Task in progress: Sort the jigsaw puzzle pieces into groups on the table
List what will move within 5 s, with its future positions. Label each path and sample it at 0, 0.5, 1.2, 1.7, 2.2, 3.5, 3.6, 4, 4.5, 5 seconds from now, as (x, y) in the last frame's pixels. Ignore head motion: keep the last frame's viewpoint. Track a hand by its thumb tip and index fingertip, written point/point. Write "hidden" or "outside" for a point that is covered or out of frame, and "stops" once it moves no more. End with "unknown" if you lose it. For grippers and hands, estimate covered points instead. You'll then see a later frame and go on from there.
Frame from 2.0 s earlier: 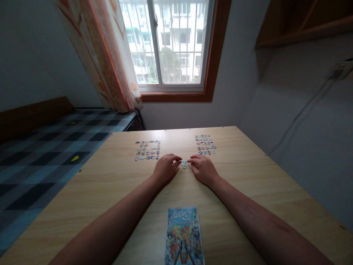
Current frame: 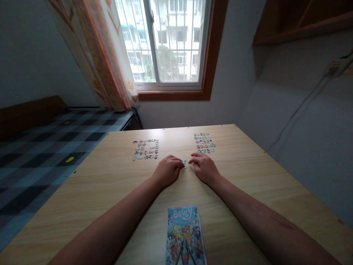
left hand: (179, 166)/(186, 168) (183, 166)/(188, 167) (185, 168)/(190, 168) (184, 166)/(189, 165) (181, 166)/(186, 167) (178, 173)/(179, 177) (179, 174)/(179, 178) (179, 176)/(178, 179) (165, 162)/(166, 165) (135, 150)/(137, 149)
right hand: (196, 163)/(188, 165) (198, 162)/(191, 166) (201, 166)/(200, 169) (200, 168)/(201, 170) (194, 167)/(188, 170) (187, 170)/(181, 169) (187, 171)/(180, 169) (187, 171)/(179, 168) (187, 169)/(181, 167) (186, 168)/(180, 167)

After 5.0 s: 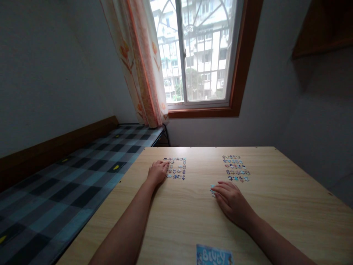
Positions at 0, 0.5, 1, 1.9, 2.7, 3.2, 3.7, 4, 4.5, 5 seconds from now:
multicolored jigsaw piece: (168, 163) (155, 166) (152, 165) (184, 166) (216, 196) stops
left hand: (166, 165)/(168, 164) (153, 168)/(154, 170) (151, 170)/(151, 166) (181, 170)/(184, 168) (214, 197)/(216, 197) stops
right hand: (217, 194)/(210, 191) (218, 192)/(212, 190) (218, 190)/(212, 189) (220, 187)/(216, 188) (227, 192)/(220, 190) (224, 192)/(218, 190) (223, 192)/(217, 191) (223, 193)/(216, 191) (223, 193)/(216, 191) (219, 193)/(217, 191)

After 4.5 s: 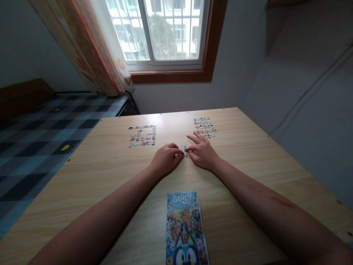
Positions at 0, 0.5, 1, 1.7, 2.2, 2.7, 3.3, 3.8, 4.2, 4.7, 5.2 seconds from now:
dark multicolored jigsaw piece: (133, 141) (133, 141) (133, 141) (132, 141) (131, 141) (122, 138) (181, 155) (184, 157) stops
left hand: (182, 155)/(184, 156) (182, 156)/(184, 157) (182, 156)/(184, 156) (134, 137)/(135, 138) (132, 140)/(128, 144) (123, 140)/(121, 140) (179, 155)/(183, 153) (183, 157)/(185, 156) stops

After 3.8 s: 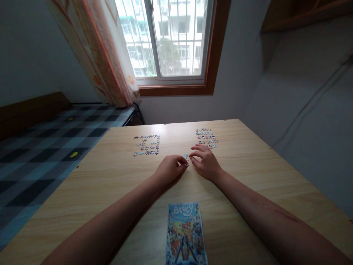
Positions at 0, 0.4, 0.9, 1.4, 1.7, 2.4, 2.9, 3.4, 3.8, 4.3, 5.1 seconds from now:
left hand: (185, 167)/(188, 166) (185, 166)/(187, 166) (187, 166)/(188, 165) (186, 166)/(189, 165) (187, 170)/(191, 169) (180, 160)/(184, 160) (184, 164)/(185, 162) (186, 163)/(186, 162) (186, 162)/(187, 161) (186, 163)/(186, 162) (184, 162)/(184, 164)
right hand: (192, 157)/(189, 158) (192, 157)/(189, 158) (192, 157)/(189, 158) (192, 157)/(189, 157) (193, 156)/(190, 157) (193, 156)/(190, 157) (188, 164)/(186, 160) (189, 163)/(188, 161) (189, 162)/(188, 158) (192, 156)/(188, 153) (191, 159)/(188, 156)

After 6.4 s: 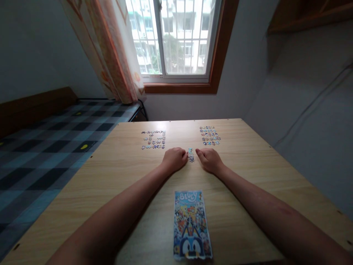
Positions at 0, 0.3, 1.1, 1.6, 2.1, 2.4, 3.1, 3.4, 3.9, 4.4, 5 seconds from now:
colorful patterned jigsaw piece: (164, 138) (164, 138) (164, 138) (164, 138) (164, 138) (168, 142) (178, 152) (180, 152) (189, 161) (192, 161) (192, 161)
left hand: (187, 153)/(184, 159) (191, 155)/(183, 160) (188, 157)/(181, 163) (187, 157)/(182, 164) (179, 149)/(176, 149) (169, 143)/(163, 138) (179, 151)/(179, 155) (179, 153)/(181, 154) (187, 162)/(190, 163) (192, 160)/(193, 161) (191, 161)/(193, 163)
right hand: (196, 149)/(202, 161) (197, 147)/(204, 158) (195, 154)/(198, 162) (193, 156)/(195, 164) (193, 157)/(193, 162) (193, 156)/(191, 158) (195, 153)/(193, 157) (194, 154)/(194, 159) stops

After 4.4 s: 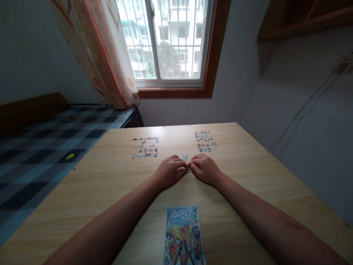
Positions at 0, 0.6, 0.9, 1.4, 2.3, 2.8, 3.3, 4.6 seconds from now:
right hand: (190, 164)/(191, 170) (189, 166)/(189, 169) (189, 167)/(189, 169) (192, 163)/(191, 167) (192, 167)/(193, 170) (193, 166)/(193, 170) (193, 166)/(194, 169) (196, 162)/(201, 175)

